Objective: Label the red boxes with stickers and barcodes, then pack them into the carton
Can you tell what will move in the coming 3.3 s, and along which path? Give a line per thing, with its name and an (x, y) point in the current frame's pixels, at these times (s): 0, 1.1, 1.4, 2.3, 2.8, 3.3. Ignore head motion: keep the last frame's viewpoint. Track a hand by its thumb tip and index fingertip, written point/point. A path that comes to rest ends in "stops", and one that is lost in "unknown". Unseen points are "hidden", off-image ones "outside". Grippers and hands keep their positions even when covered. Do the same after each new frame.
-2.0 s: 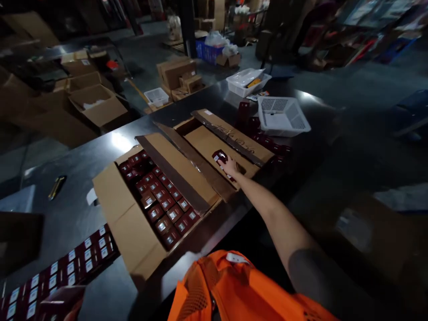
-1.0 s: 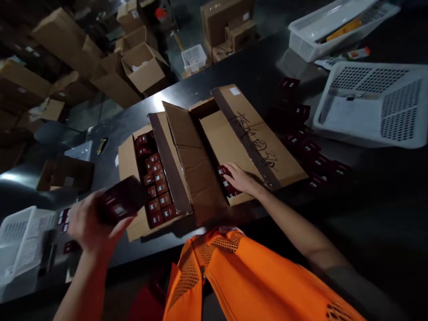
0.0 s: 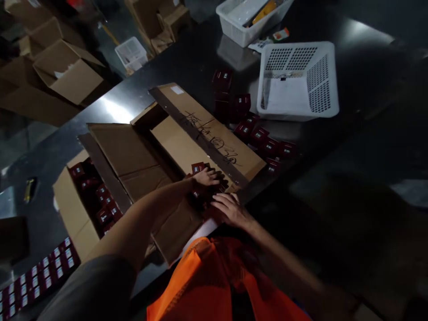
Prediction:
cardboard carton with handwriting on its flap: (179, 165) (184, 152) (185, 152) (181, 166) stops
short stack of red boxes: (207, 177) (211, 182) stops
left hand: (211, 194)/(220, 184) (202, 168)/(200, 164) (201, 170)/(198, 168) (229, 215)/(233, 200) (232, 210)/(227, 199) (234, 207)/(230, 202)
right hand: (219, 210)/(213, 202) (240, 165)/(244, 164) (241, 166)/(243, 169) (258, 174)/(256, 179) (256, 182)/(257, 180) (255, 176)/(256, 176)

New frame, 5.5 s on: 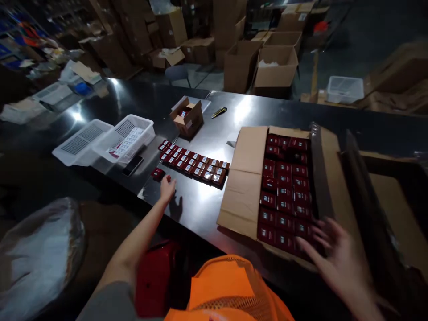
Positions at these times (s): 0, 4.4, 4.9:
row of red boxes: (191, 170) (187, 184) (189, 185)
small red box: (157, 174) (157, 174) (152, 158)
left hand: (176, 177)/(172, 175) (156, 164)/(154, 164) (157, 163)/(157, 160)
right hand: (302, 236)/(324, 217) (204, 202)/(222, 192) (205, 203)/(221, 189)

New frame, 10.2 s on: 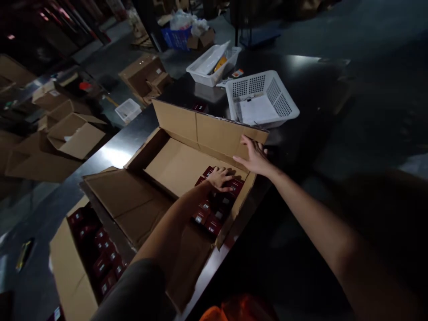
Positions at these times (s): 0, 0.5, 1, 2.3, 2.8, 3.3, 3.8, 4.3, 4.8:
cardboard carton with handwriting on its flap: (184, 178) (182, 168) (182, 168) (182, 168) hidden hidden hidden hidden hidden
row of red boxes: (221, 185) (210, 192) hidden hidden hidden hidden hidden hidden hidden
left hand: (231, 189)/(235, 176) (205, 217)/(203, 192) outside outside outside outside outside outside outside
right hand: (234, 156)/(241, 135) (240, 165)/(243, 151) unknown

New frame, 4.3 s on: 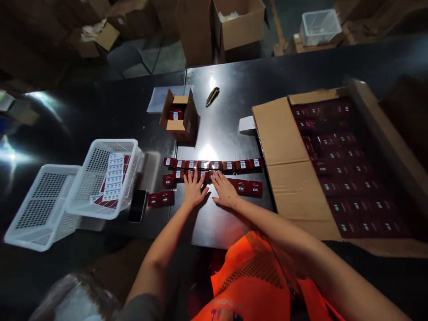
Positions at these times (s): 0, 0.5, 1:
left hand: (207, 188)/(204, 174) (189, 187)/(183, 175) (190, 191)/(187, 181)
right hand: (213, 199)/(211, 177) (220, 203)/(213, 189) (242, 191)/(242, 177)

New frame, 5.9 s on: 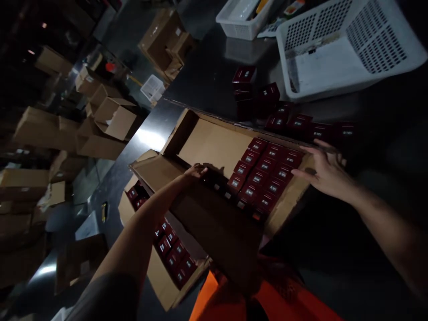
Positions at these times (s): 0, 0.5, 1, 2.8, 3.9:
cardboard carton with handwriting on its flap: (224, 174) (219, 192) (131, 231) hidden hidden
row of red boxes: (224, 187) (205, 190) hidden hidden hidden
row of red boxes: hidden (111, 285) (111, 285) (123, 282) (120, 284)
left hand: (208, 172)/(209, 167) (174, 186)/(178, 176) outside unknown
right hand: (292, 169)/(301, 149) (291, 196)/(290, 188) unknown

